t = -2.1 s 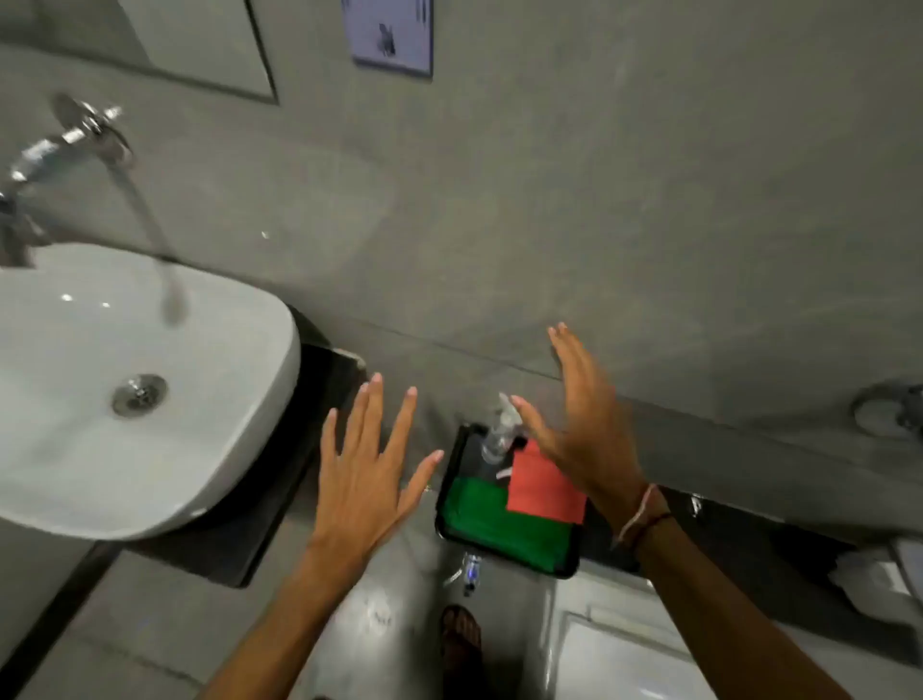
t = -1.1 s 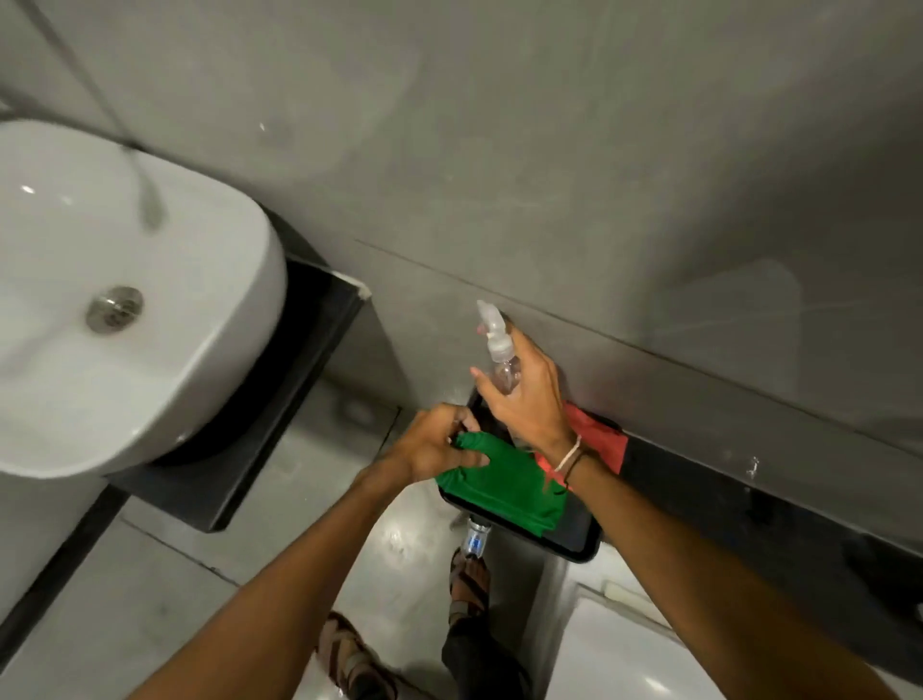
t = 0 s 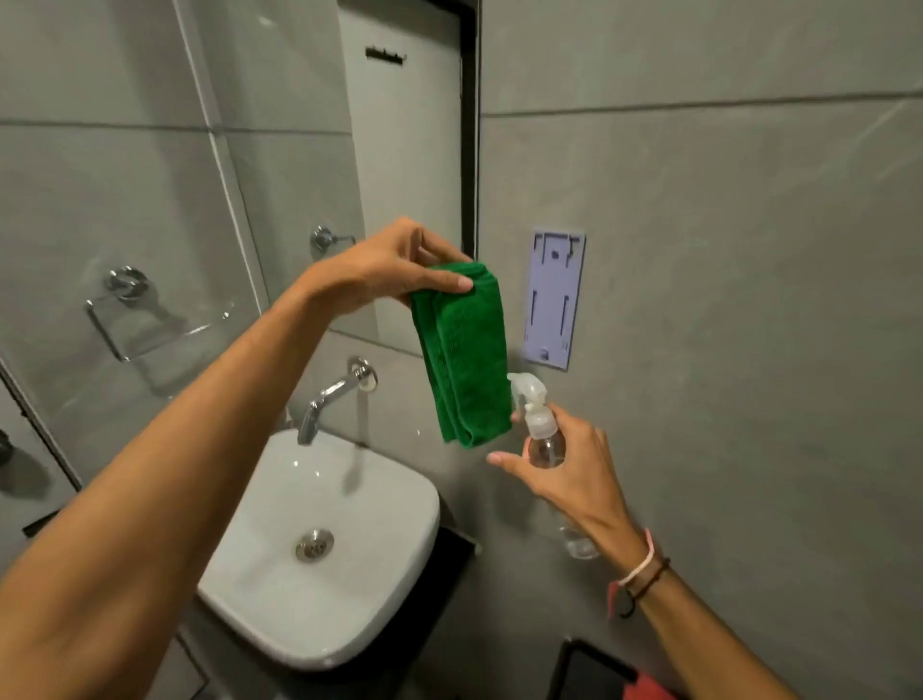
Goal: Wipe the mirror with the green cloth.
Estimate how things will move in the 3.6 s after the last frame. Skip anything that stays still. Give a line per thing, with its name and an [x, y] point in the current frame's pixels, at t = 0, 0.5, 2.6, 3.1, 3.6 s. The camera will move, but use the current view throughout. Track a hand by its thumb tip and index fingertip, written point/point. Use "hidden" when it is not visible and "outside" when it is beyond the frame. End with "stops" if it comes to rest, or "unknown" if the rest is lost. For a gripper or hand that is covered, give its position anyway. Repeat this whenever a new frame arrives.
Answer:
green cloth: [464, 354] [505, 480] outside outside [234, 61]
clear spray bottle: [552, 462] [607, 642] hidden hidden hidden
left hand: [465, 285]/[473, 276] [510, 428]/[515, 415] outside outside [209, 24]/outside
right hand: [489, 457]/[515, 437] [591, 607]/[595, 579] [537, 4]/outside outside outside

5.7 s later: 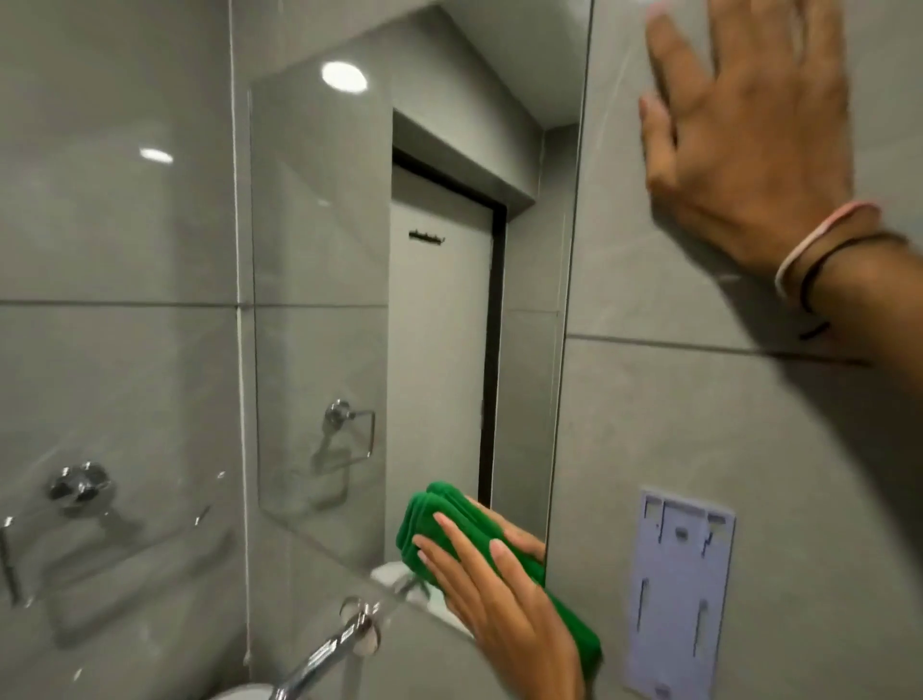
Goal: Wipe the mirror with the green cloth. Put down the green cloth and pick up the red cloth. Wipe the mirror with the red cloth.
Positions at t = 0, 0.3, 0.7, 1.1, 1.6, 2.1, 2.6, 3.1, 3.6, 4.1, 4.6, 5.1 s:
green cloth: hidden [512, 249] outside [668, 40] outside outside outside outside outside hidden hidden hidden
red cloth: hidden hidden hidden hidden outside outside outside outside outside [470, 530] [523, 59] [389, 59]

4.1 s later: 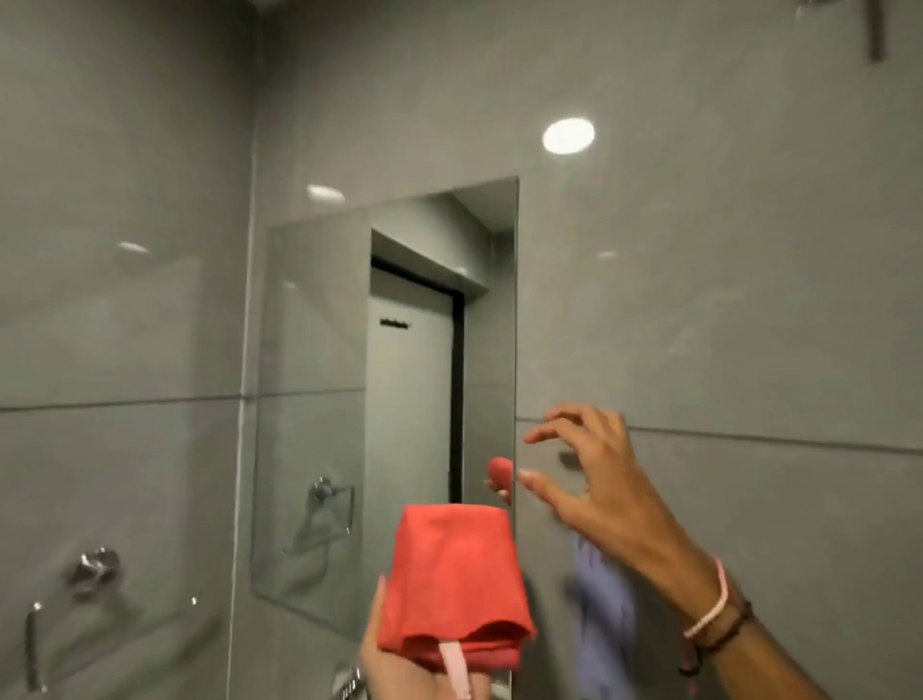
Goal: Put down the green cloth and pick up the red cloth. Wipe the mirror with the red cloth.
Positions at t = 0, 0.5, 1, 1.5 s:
red cloth: [456, 583] [480, 243] [386, 230] [277, 410]
left hand: [384, 544]/[439, 520] [516, 245]/[508, 200] [399, 231]/[393, 193] [259, 411]/[245, 405]
right hand: [517, 480]/[522, 445] [526, 289]/[537, 231] [521, 286]/[529, 227] [322, 403]/[300, 406]

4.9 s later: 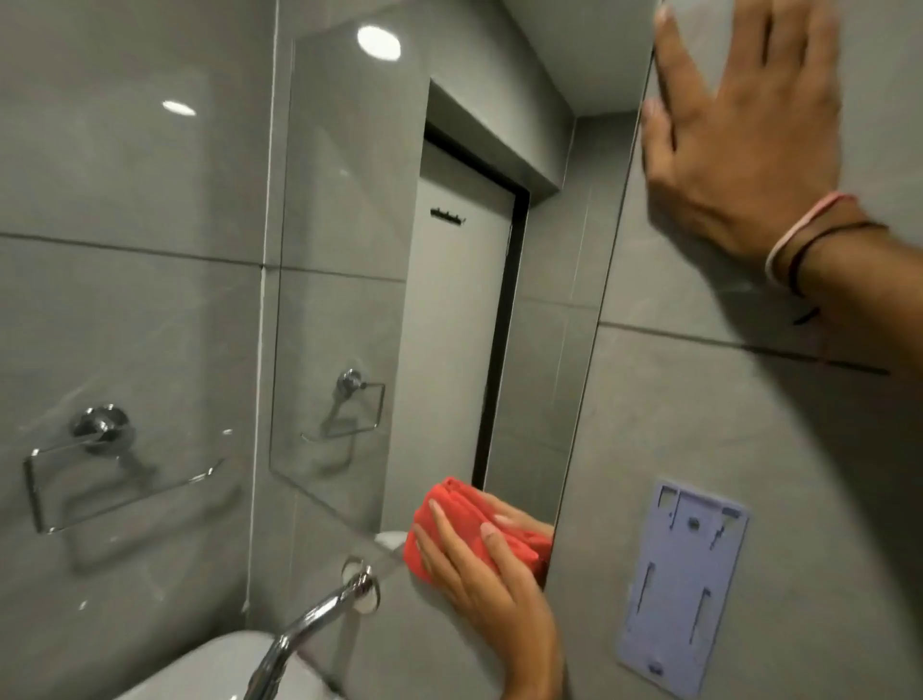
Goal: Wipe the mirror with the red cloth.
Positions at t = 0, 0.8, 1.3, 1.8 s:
red cloth: [464, 537] outside outside outside
left hand: [493, 526]/[446, 499] [717, 33]/outside outside outside
right hand: [659, 91]/[691, 4] outside outside outside

